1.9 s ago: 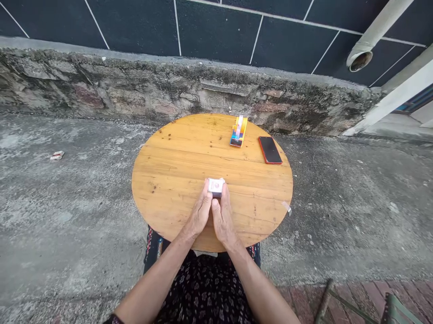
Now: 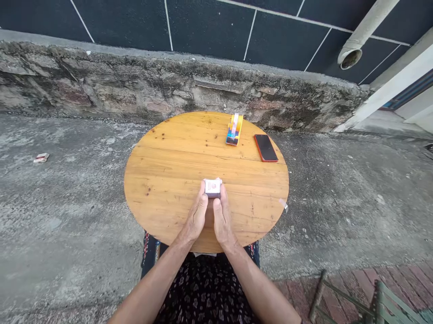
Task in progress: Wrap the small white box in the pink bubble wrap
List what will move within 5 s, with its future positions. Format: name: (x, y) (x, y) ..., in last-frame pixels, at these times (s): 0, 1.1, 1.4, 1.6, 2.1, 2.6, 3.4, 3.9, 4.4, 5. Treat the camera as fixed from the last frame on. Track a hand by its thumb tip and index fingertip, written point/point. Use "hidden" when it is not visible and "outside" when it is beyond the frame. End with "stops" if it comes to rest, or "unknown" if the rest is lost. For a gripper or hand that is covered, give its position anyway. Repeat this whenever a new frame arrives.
right hand: (217, 201)/(224, 184) (220, 194)/(217, 184) (220, 196)/(219, 185) (221, 196)/(221, 185) (228, 200)/(225, 193) (227, 201)/(224, 194) (221, 195)/(218, 185) (224, 205)/(221, 196) (224, 206)/(224, 192) (230, 203)/(227, 195)

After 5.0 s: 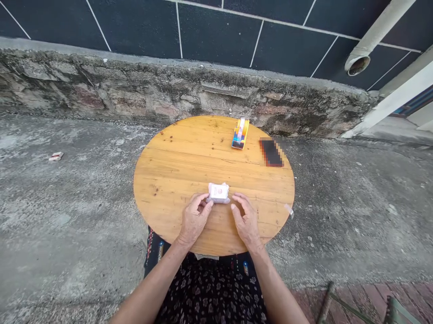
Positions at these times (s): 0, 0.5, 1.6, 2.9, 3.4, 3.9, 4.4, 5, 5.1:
left hand: (211, 202)/(210, 195) (210, 201)/(212, 195) (199, 198)/(201, 191) (208, 202)/(212, 192) (207, 204)/(214, 193) (208, 203)/(215, 193) (207, 205)/(215, 194) (209, 206)/(215, 199) (210, 205)/(215, 200)
right hand: (235, 205)/(231, 198) (229, 199)/(227, 193) (238, 207)/(236, 201) (220, 188)/(218, 184) (222, 182)/(219, 185) (222, 178)/(219, 180) (221, 176)/(219, 179) (223, 172)/(220, 175) (222, 172)/(220, 175)

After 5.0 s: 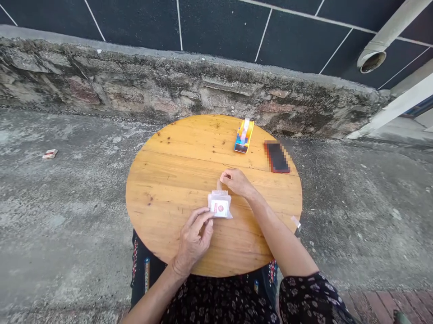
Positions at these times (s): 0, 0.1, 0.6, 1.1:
small white box: (219, 208) (220, 207) (219, 228) (219, 227)
pink bubble wrap: (220, 203) (220, 203) (220, 211) (221, 213)
left hand: (209, 221)/(216, 214) (210, 221)/(216, 215) (212, 235)/(211, 243) (217, 235)/(214, 215)

